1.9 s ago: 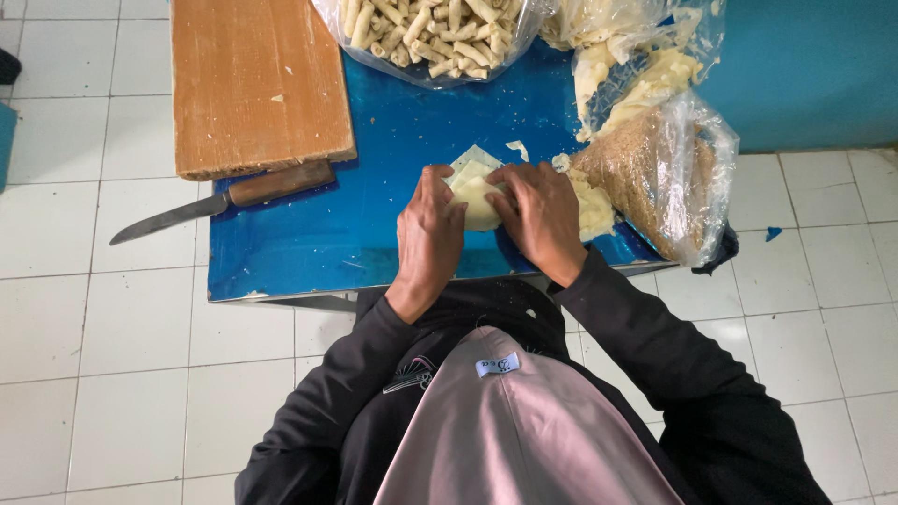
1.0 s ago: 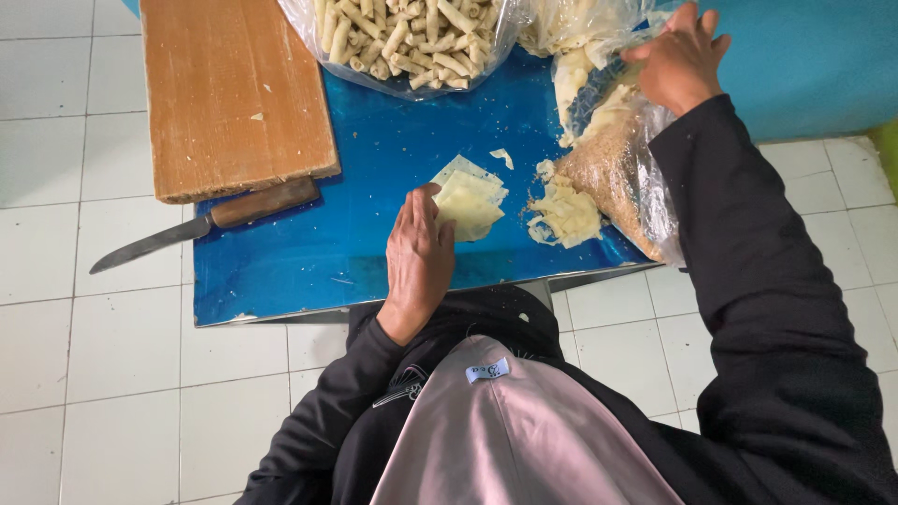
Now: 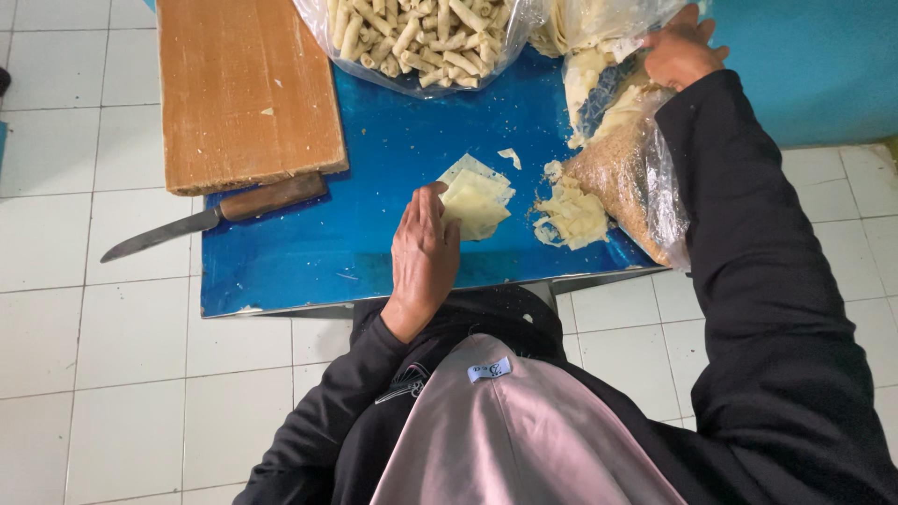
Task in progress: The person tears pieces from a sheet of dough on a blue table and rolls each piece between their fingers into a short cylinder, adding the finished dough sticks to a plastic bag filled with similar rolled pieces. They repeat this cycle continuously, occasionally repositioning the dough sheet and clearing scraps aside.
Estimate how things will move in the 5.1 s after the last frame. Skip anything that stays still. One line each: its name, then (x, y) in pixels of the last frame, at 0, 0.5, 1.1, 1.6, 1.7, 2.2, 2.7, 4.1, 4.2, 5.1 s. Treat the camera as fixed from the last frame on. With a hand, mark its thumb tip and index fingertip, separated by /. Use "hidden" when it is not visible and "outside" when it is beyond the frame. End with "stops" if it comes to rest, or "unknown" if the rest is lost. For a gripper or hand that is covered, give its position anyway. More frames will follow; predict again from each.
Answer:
left hand: (453, 221)/(443, 187) (454, 221)/(443, 187) (455, 221)/(454, 202) (454, 227)/(448, 197) (453, 225)/(449, 197) (453, 227)/(450, 198) (454, 227)/(449, 198) (454, 226)/(448, 204) (454, 227)/(447, 208) (444, 229)/(433, 187)
right hand: (660, 65)/(633, 48) (657, 83)/(611, 99) (509, 201)/(473, 176) (510, 198)/(458, 186) (511, 186)/(458, 169) (520, 174)/(464, 157) (639, 111)/(641, 122) (516, 193)/(463, 181) (517, 212)/(463, 196) (691, 232)/(678, 233)

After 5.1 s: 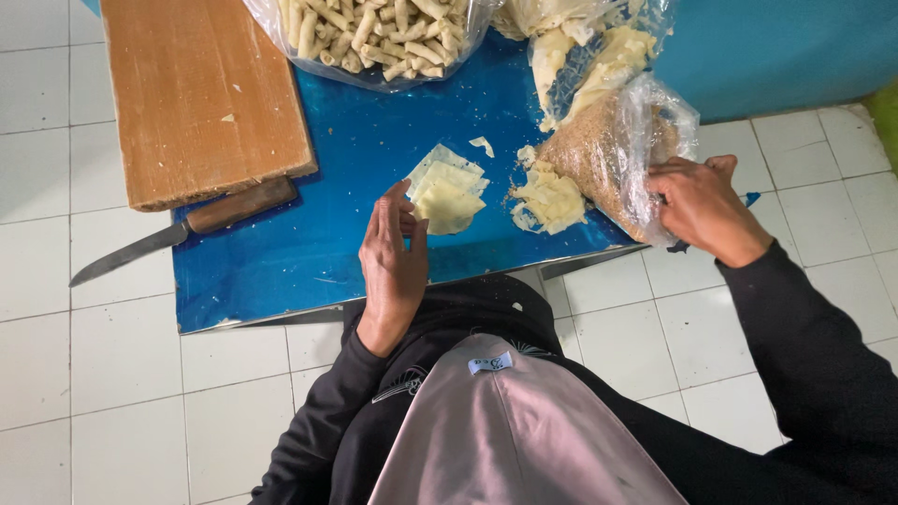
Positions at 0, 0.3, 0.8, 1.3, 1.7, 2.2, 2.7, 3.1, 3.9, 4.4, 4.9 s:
left hand: (422, 221)/(406, 180) (421, 224)/(399, 179) (425, 216)/(403, 173) (441, 223)/(427, 179) (445, 236)/(437, 195) (447, 236)/(441, 200) (448, 237)/(445, 209) (448, 228)/(447, 214) (448, 215)/(452, 211) (448, 213)/(447, 210) (443, 214)/(443, 211)
right hand: (669, 204)/(656, 207) (650, 197)/(637, 196) (501, 198)/(499, 196) (486, 233)/(456, 213) (512, 217)/(478, 216) (488, 212)/(492, 200) (485, 208)/(489, 197) (476, 211)/(468, 202) (468, 219)/(466, 208) (465, 219)/(465, 209) (467, 216)/(465, 201)

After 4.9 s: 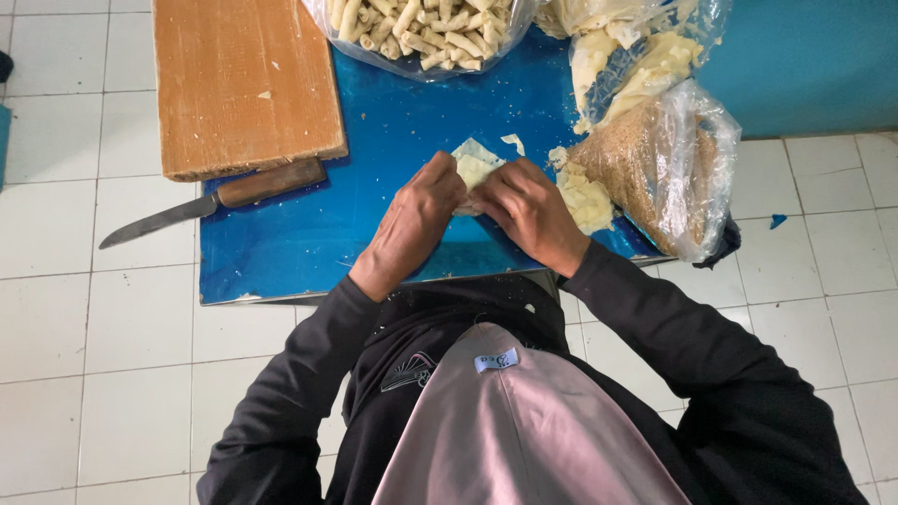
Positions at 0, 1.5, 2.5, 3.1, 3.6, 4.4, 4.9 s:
thin pale dough wrapper: hidden (470, 172) (470, 172) (470, 172) (477, 160) (480, 162) (485, 161)
left hand: (457, 200)/(457, 197) (451, 202)/(434, 171) (449, 198)/(431, 191) (436, 190)/(428, 185) (452, 182)/(445, 173) (477, 204)/(466, 171) (474, 199)/(472, 169)
right hand: (481, 204)/(480, 189) (491, 173)/(468, 150) unknown

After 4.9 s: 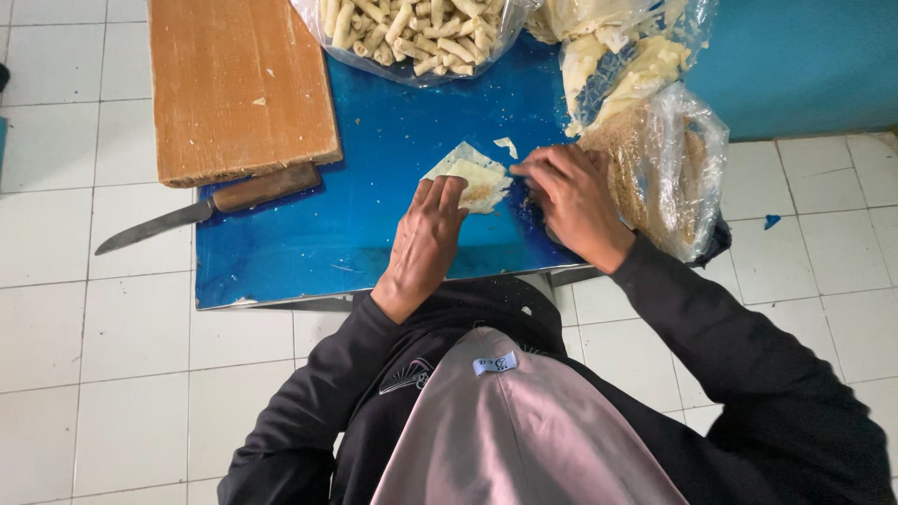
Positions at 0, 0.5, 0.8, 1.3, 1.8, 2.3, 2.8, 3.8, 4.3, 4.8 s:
thin pale dough wrapper: (474, 182) (470, 182) (470, 185) (467, 185) (463, 186) (464, 188) (464, 185) (468, 160) (471, 158) hidden
left hand: (466, 214)/(463, 187) (463, 215)/(466, 191) (459, 206)/(466, 193) (455, 194)/(459, 192) (463, 211)/(461, 200) (460, 192)/(456, 189) (459, 197)/(454, 189) (445, 195)/(433, 178) (445, 193)/(433, 175) (443, 177)/(445, 169)
right hand: (532, 189)/(508, 173) (500, 186)/(496, 180) (500, 201)/(486, 190) (478, 184)/(484, 178) (475, 204)/(472, 193) (474, 193)/(472, 188) (474, 194)/(473, 187) (493, 164)/(459, 126) (484, 160)/(477, 154) outside

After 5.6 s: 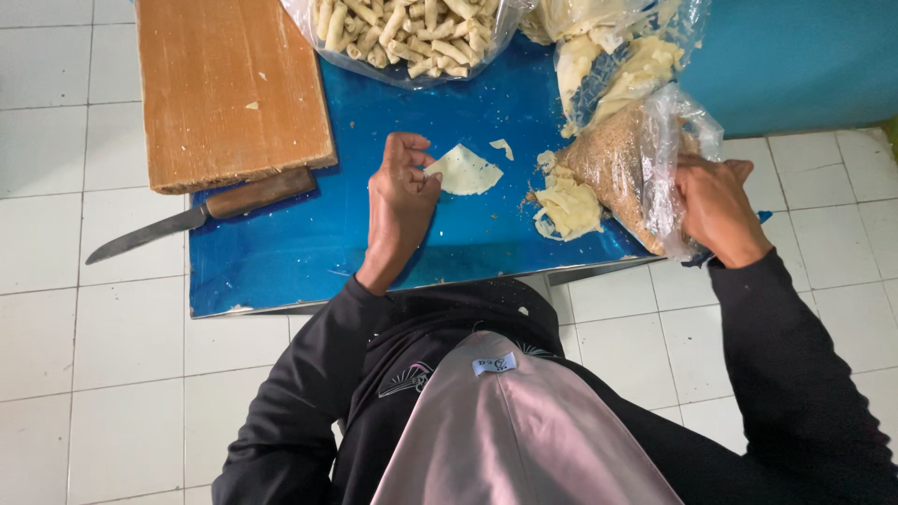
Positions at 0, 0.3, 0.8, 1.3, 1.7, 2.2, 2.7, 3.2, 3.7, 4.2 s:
thin pale dough wrapper: (464, 173) (446, 192) (435, 206) (419, 206) (432, 202) (439, 205) (437, 202) stops
left hand: (437, 178)/(422, 143) (415, 203)/(402, 165) (404, 216)/(381, 173) (405, 206)/(383, 169) (429, 231)/(408, 184) (421, 221)/(417, 191) (425, 221)/(428, 207) (431, 230)/(431, 214) (430, 210)/(432, 206) (432, 210)/(428, 203)
right hand: (679, 193)/(675, 200) (675, 208)/(654, 208) (674, 199)/(661, 189) (429, 213)/(432, 213) (479, 221)/(441, 209) (498, 237)/(466, 231) (477, 230)/(459, 199) (451, 205)/(455, 203) (452, 215)/(449, 203) (448, 213)/(446, 205)

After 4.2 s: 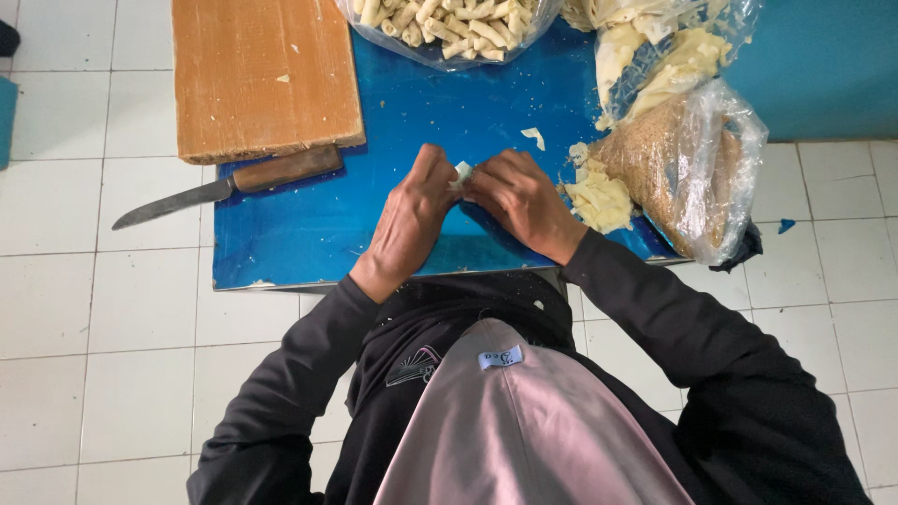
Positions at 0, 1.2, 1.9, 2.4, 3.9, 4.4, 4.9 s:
thin pale dough wrapper: (460, 180) (457, 176) (452, 169) (463, 122) hidden hidden hidden
left hand: (457, 192)/(454, 185) (448, 189)/(448, 168) (441, 170)/(442, 153) (404, 183)/(405, 156) unknown
right hand: (472, 197)/(471, 188) (474, 177)/(468, 166) (469, 176)/(459, 159) (477, 125)/(475, 120) (570, 154)/(562, 137) (686, 128)/(680, 94) outside

